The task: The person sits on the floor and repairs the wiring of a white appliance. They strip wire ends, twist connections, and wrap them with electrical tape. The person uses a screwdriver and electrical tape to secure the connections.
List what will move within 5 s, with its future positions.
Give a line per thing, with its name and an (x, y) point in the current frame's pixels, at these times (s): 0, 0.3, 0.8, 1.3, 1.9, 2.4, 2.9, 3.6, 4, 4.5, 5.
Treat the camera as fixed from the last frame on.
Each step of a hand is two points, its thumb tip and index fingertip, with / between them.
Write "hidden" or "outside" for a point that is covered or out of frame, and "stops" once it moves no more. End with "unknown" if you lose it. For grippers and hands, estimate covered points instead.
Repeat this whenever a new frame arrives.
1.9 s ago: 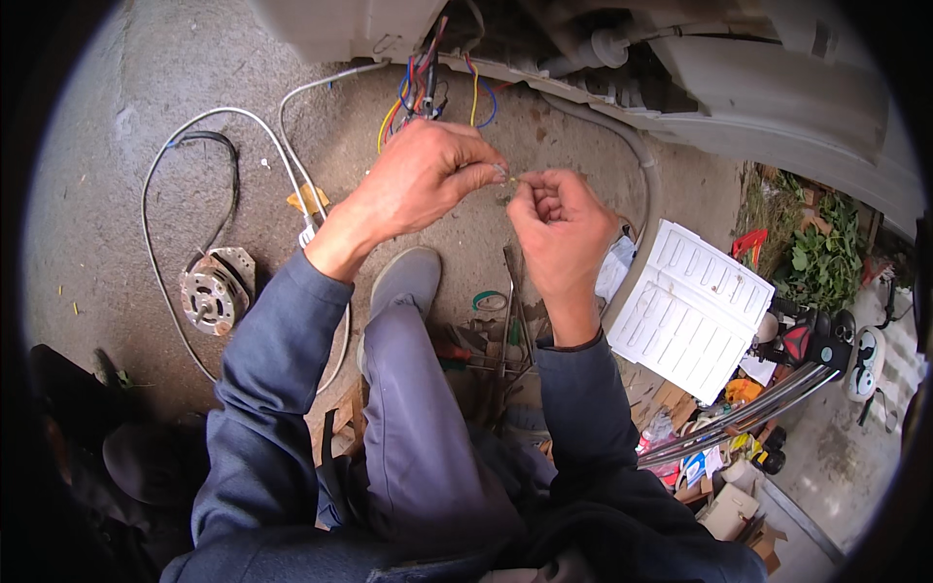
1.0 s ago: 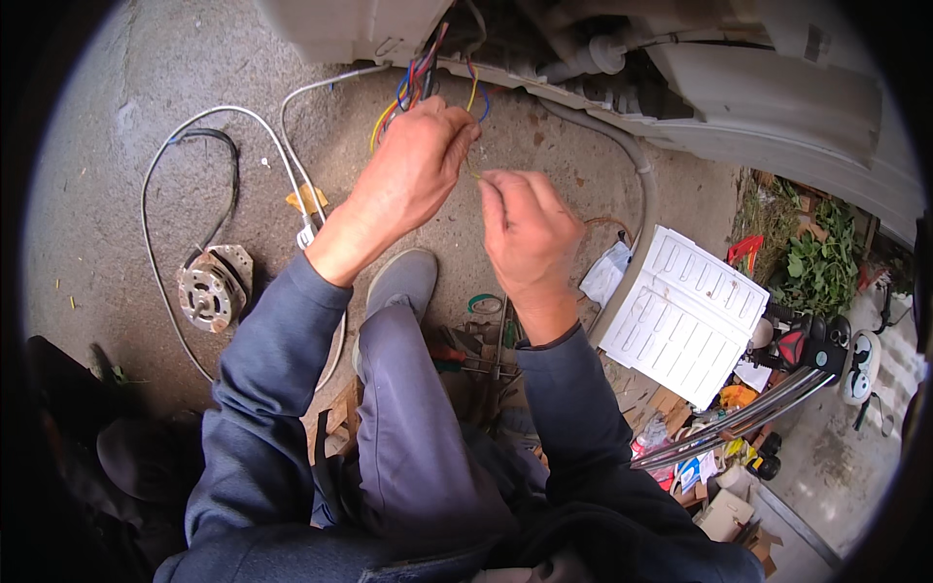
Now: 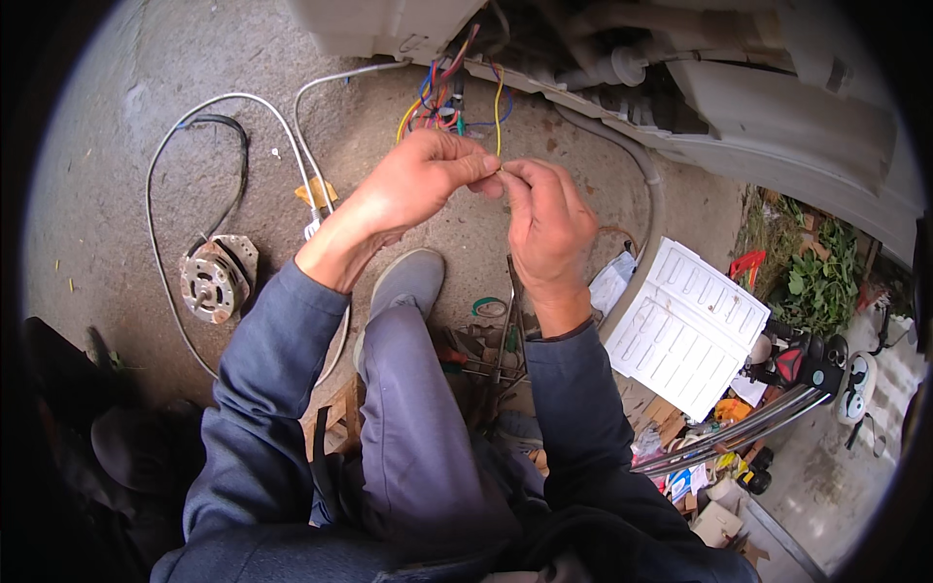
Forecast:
yellow wire: (499, 117) (494, 123) (492, 123) (495, 127) (484, 125) (490, 122) (477, 121) (470, 121) (476, 123) (472, 126) (465, 132)
left hand: (494, 164)/(499, 178) (490, 164)/(499, 165) (489, 164)/(496, 162) (499, 178)/(501, 167) (487, 167)/(490, 165) (492, 180)/(494, 178) (474, 158)/(483, 162) (472, 163)/(475, 164) (477, 174)/(477, 172) (470, 173)/(475, 173) (445, 193)/(445, 188)
right hand: (508, 175)/(519, 167) (510, 179)/(519, 166) (509, 178)/(518, 162) (508, 180)/(523, 168) (521, 175)/(523, 164) (501, 163)/(515, 169) (506, 169)/(505, 156) (498, 176)/(500, 158) (493, 168)/(499, 175) (488, 185)/(494, 165) (467, 186)/(452, 209)

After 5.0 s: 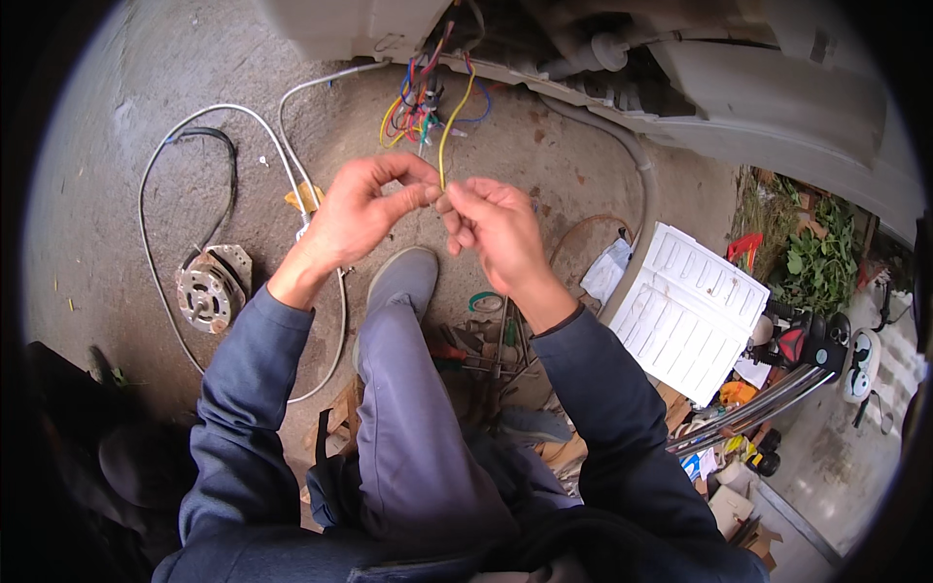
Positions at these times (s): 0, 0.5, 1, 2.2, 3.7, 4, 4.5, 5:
yellow wire: (448, 128) (443, 126) (411, 89) (416, 90) (455, 107) (459, 102) (447, 106) (479, 115)
red wire: hidden hidden hidden hidden (475, 64) (475, 64) (475, 74) (505, 113)
left hand: (431, 191)/(432, 186) (420, 198)/(418, 192) (350, 124)/(359, 127) (369, 117)/(372, 128) (434, 183)/(430, 176) (422, 180)/(418, 173) (410, 168)/(408, 161) (456, 181)/(454, 174)
right hand: (453, 182)/(439, 207) (433, 186)/(441, 183) (466, 157)/(466, 155) (423, 154)/(430, 145) (461, 170)/(471, 169) (506, 109)/(501, 112) (478, 91)/(467, 87) (512, 159)/(516, 152)

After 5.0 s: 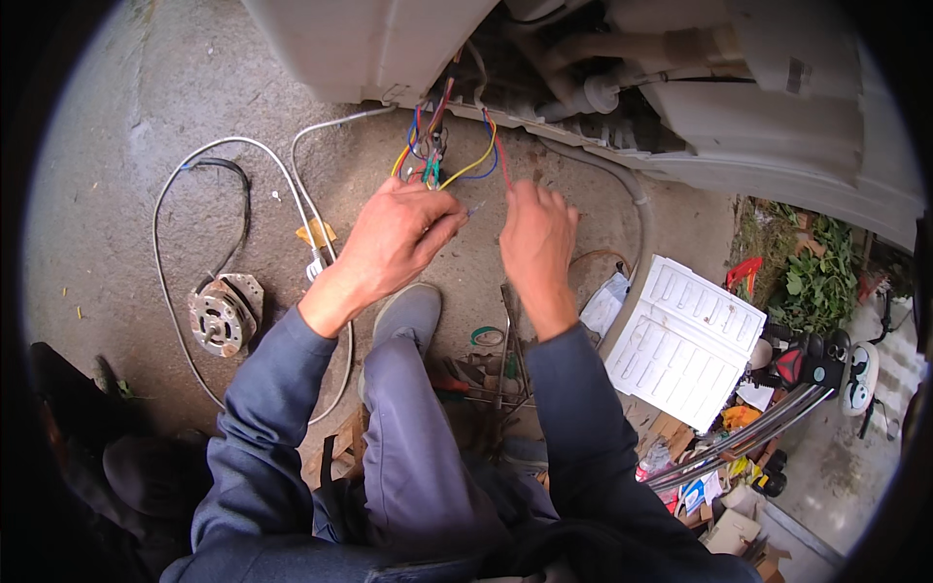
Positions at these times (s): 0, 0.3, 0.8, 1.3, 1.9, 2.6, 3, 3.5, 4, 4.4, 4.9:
yellow wire: (478, 160) (487, 157) (461, 182) (481, 158) (488, 154) (476, 150) (478, 151) (474, 147) (476, 148) (471, 163) (471, 163)
red wire: (503, 157) (482, 151) (471, 131) (515, 75) (485, 144) (472, 147) (472, 146) (469, 142) (471, 143) (476, 158) (468, 154)
left hand: (457, 224)/(455, 217) (490, 225)/(490, 214) (466, 235)/(481, 224) (459, 270)/(476, 260) (498, 227)/(502, 218) (493, 225)/(496, 214) (492, 223)/(497, 212) (493, 223)/(495, 209) (490, 226)/(492, 210) (490, 232)/(498, 216) (484, 219)/(490, 208)
right hand: (510, 200)/(514, 193) (499, 238)/(506, 235) (474, 156)/(489, 155) (545, 89)/(527, 90) (531, 238)/(533, 242) (527, 235)/(529, 222) (525, 229)/(529, 217) (522, 229)/(527, 217) (520, 226)/(527, 218) (520, 225)/(521, 229) (524, 227)/(528, 217)

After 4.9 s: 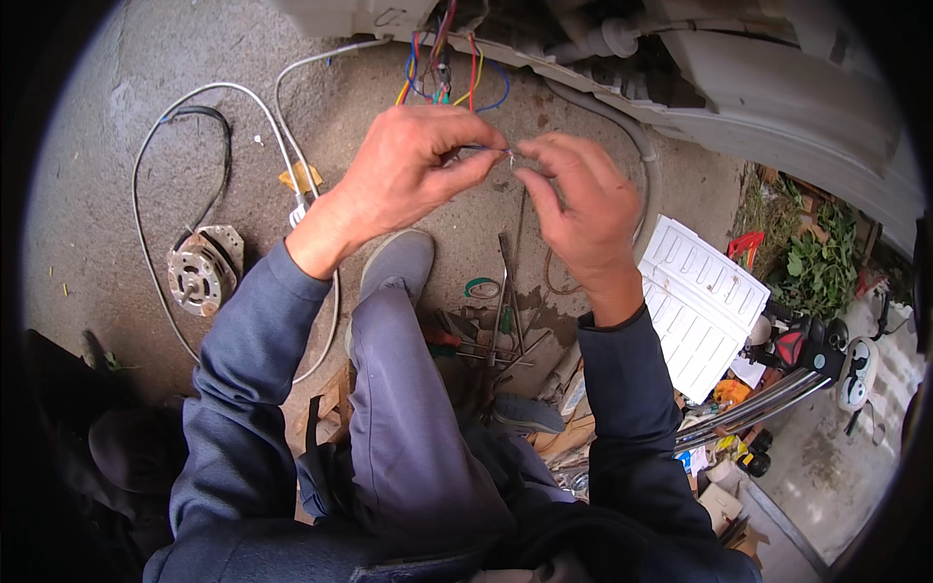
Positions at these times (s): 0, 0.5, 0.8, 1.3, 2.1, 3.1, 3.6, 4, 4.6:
red wire: (472, 79) (474, 81) (476, 80) (473, 83) (473, 85) (489, 104) (503, 87) (493, 98) (493, 98)
bundle of colored wires: (430, 79) (434, 78) (433, 78) (429, 81) (424, 86) (421, 103) (419, 86) (428, 81) (426, 101)
left hand: (487, 156)/(495, 144) (484, 161)/(491, 149) (484, 162)/(493, 148) (476, 161)/(484, 149) (472, 169)/(481, 155) (468, 169)/(472, 160) (467, 144)/(459, 142) (439, 138)/(443, 102) (441, 166)/(446, 136)
right hand: (533, 167)/(539, 156) (530, 155)/(521, 155) (515, 169)/(528, 155) (518, 169)/(522, 167) (502, 176)/(507, 157) (509, 152)/(507, 181) (472, 202)/(475, 227) (445, 233)/(451, 255) (471, 160)/(470, 151)

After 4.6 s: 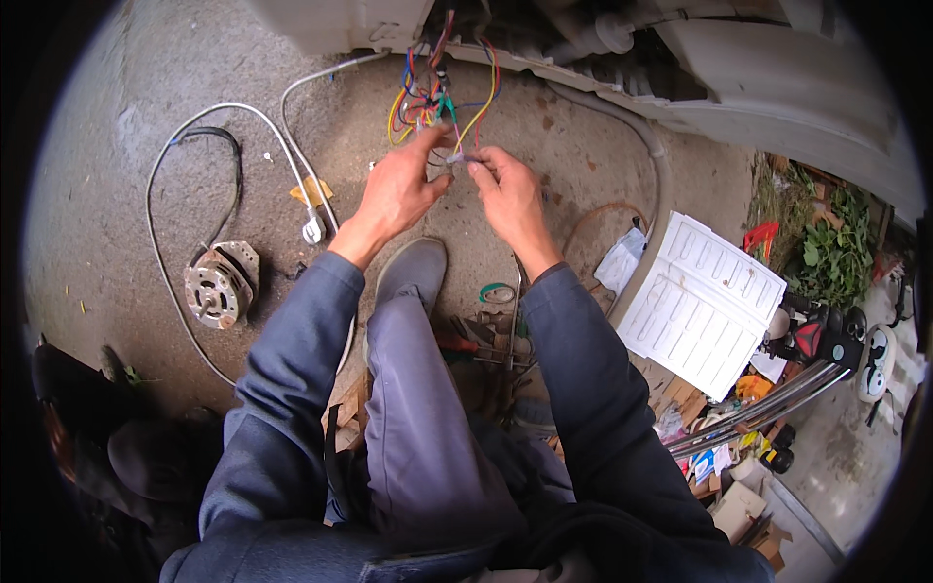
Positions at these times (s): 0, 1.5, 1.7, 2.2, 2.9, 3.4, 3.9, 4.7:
gray power cord with plug: (313, 229) (307, 225) (267, 192) (269, 292) (259, 272) (340, 282) (463, 276) (567, 267)
white power strip: hidden hidden hidden (600, 385) (583, 381) (617, 388) (566, 261) (553, 252)
left hand: (445, 174)/(448, 143) (278, 199)/(282, 192) (233, 196)/(225, 191) (231, 321)/(229, 314) (232, 296)/(227, 292) (294, 304)/(292, 287) (408, 288)/(409, 273) (455, 308)/(462, 293)
right hand: (475, 166)/(473, 157) (525, 282)/(525, 275) (595, 283)/(595, 282) (577, 385)/(581, 384) (578, 386)/(598, 378) (622, 371)/(644, 365) (558, 252)/(579, 235) (553, 263)/(565, 253)

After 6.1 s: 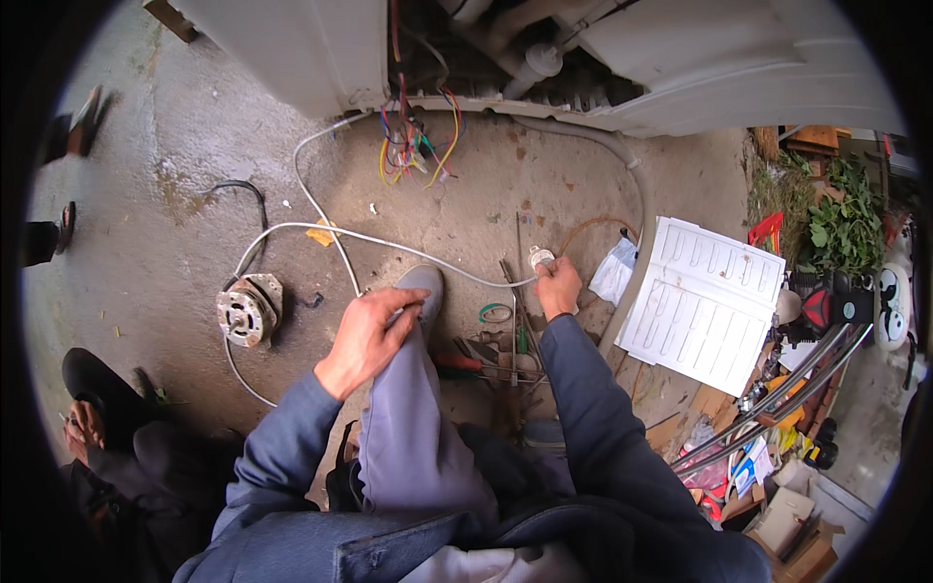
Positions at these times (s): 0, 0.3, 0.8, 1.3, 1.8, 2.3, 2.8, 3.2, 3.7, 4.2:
white power strip: (544, 267) (551, 269) (559, 290) stops
left hand: (411, 316)/(420, 298) (482, 516)/(514, 495) (549, 484)/(560, 479) (497, 365)/(467, 350) (444, 319)/(428, 297) (402, 279)/(384, 278) (377, 234)/(351, 245) (391, 249)/(360, 261) (393, 255)/(363, 267) (390, 261)/(361, 270)
right hand: (536, 265)/(546, 270) (543, 282)/(550, 284) (549, 413)/(554, 422) (551, 405)/(552, 408) stops

